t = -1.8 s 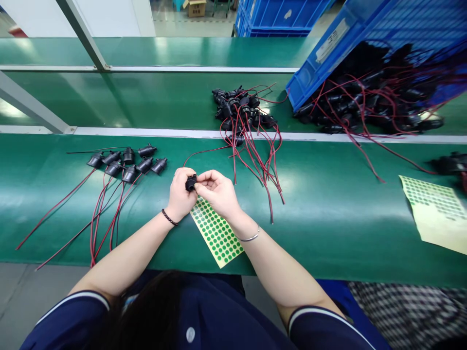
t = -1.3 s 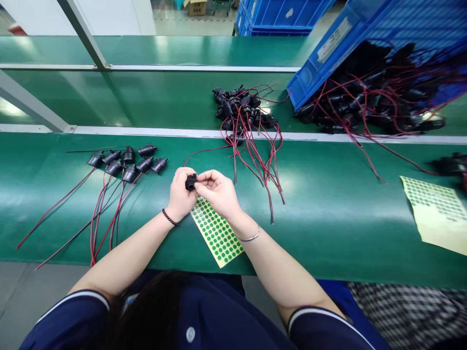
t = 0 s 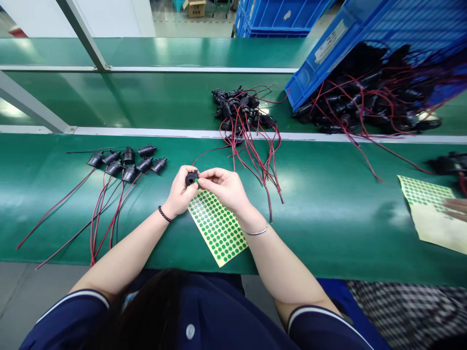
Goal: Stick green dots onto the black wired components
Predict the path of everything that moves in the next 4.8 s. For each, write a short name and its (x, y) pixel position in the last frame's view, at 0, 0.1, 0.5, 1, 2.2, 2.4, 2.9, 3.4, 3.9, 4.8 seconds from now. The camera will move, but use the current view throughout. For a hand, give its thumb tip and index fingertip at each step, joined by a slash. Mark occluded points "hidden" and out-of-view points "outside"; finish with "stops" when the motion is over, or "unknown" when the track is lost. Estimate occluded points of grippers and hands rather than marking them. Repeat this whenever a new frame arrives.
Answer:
black component with red wire: (191, 179) (191, 179) (190, 178) (191, 179) (191, 177) (191, 177) (188, 174) (32, 155) (115, 147) (122, 157)
left hand: (196, 183)/(196, 175) (196, 182)/(196, 174) (195, 183)/(195, 175) (195, 183)/(196, 176) (193, 182)/(195, 175) (194, 182)/(196, 175) (197, 179)/(191, 168) (63, 165)/(14, 141) (139, 153)/(128, 139) (205, 202)/(206, 187)
right hand: (195, 182)/(198, 177) (196, 180)/(198, 177) (198, 180)/(195, 179) (199, 178)/(196, 179) (198, 178)/(194, 178) (200, 176)/(195, 176) (202, 177)/(197, 178) (219, 168)/(214, 167) (211, 186)/(208, 184) (209, 191)/(209, 174)

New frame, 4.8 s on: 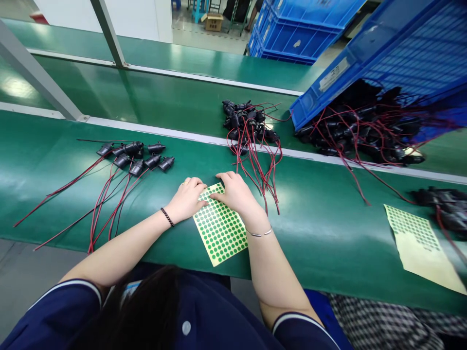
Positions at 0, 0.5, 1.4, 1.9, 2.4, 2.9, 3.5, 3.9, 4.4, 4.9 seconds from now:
black component with red wire: hidden hidden hidden hidden hidden (177, 162) (180, 169) (186, 181) stops
sheet of green dot stickers: (220, 225) (220, 224) (216, 218) (214, 214) (217, 227) stops
left hand: (206, 203)/(208, 190) (207, 203)/(209, 189) (201, 187)/(203, 188) (199, 184)/(201, 188) (202, 188)/(206, 184) (183, 162)/(196, 165) (192, 174)/(180, 164) (199, 181)/(190, 176) stops
right hand: (211, 194)/(213, 177) (213, 196)/(215, 178) (209, 185)/(209, 184) (215, 172)/(214, 174) (254, 114)/(266, 101) (219, 123)/(232, 93) (227, 164)/(230, 158) (204, 180)/(203, 181) (204, 182)/(202, 178) (205, 182)/(205, 185)

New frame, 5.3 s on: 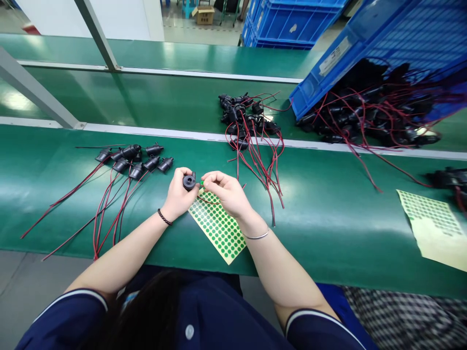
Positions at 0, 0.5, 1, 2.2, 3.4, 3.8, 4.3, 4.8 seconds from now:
left hand: (196, 185)/(191, 176) (196, 188)/(193, 179) (197, 187)/(194, 181) (197, 187)/(195, 182) (197, 189)/(195, 183) (197, 189)/(194, 183) (196, 190)/(195, 183) (203, 193)/(197, 180)
right hand: (202, 182)/(205, 186) (199, 186)/(203, 187) (199, 186)/(202, 188) (196, 190)/(201, 185) (197, 188)/(200, 184) (196, 190)/(199, 184) (198, 191)/(199, 185) (203, 182)/(203, 182)

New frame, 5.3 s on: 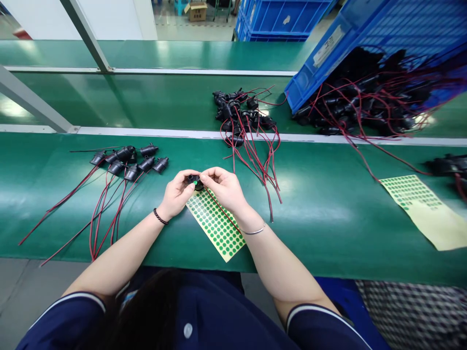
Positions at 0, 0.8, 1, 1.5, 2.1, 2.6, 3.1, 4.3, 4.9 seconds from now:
black component with red wire: (195, 182) (195, 181) (194, 181) (194, 181) (195, 181) (195, 180) (34, 129) (109, 158) (109, 158)
green dot sticker: (196, 182) (195, 181) (194, 181) (194, 181) (195, 181) (195, 180) (16, 115) hidden hidden
left hand: (195, 184)/(197, 175) (195, 184)/(200, 174) (196, 183)/(199, 174) (195, 183)/(198, 173) (195, 184)/(199, 171) (199, 188)/(198, 168) (32, 134)/(43, 118) (205, 203)/(202, 190) (207, 202)/(206, 186)
right hand: (197, 176)/(200, 178) (198, 174)/(201, 178) (197, 176)/(200, 179) (198, 176)/(200, 179) (200, 174)/(202, 177) (201, 173)/(203, 176) (222, 160)/(221, 164) (205, 191)/(205, 186) (207, 190)/(208, 180)

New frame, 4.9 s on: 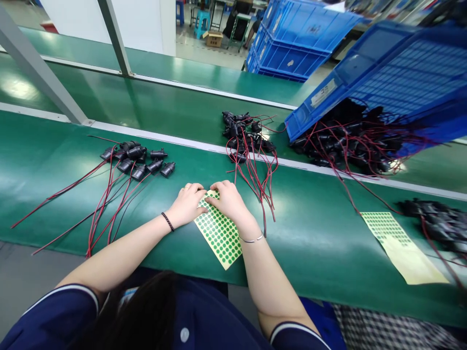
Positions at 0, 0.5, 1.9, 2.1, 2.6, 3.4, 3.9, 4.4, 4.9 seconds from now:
black component with red wire: hidden hidden (252, 143) (254, 131) (179, 171) (188, 187) (189, 190) (191, 191) (195, 186)
sheet of green dot stickers: (221, 228) (221, 226) (223, 219) stops
left hand: (206, 210)/(207, 195) (204, 202)/(209, 188) (201, 195)/(204, 193) (201, 195)/(205, 193) (186, 169)/(193, 170) (202, 190)/(196, 187) (200, 190)/(195, 188) (201, 192)/(197, 190) (206, 193)/(200, 182)
right hand: (208, 198)/(210, 190) (207, 197)/(207, 185) (245, 146)/(259, 137) (255, 135)/(262, 129) (196, 175)/(198, 158) (202, 190)/(203, 187) (205, 191)/(202, 188) (205, 189)/(205, 193) (215, 180)/(215, 185)

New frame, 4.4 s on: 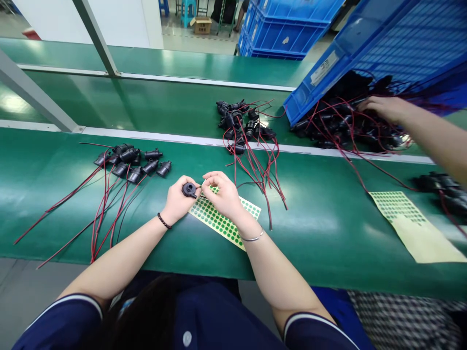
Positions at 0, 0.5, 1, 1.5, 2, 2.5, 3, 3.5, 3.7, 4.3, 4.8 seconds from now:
green dot sticker: hidden (208, 179) (199, 191) (197, 192) hidden hidden hidden hidden hidden (196, 194) (197, 194)
right hand: (203, 187)/(204, 190) (211, 176)/(213, 181) (198, 189)/(203, 193) (197, 191)/(201, 194) (198, 192)/(201, 194) (197, 194)/(201, 193) (195, 196)/(198, 189) stops

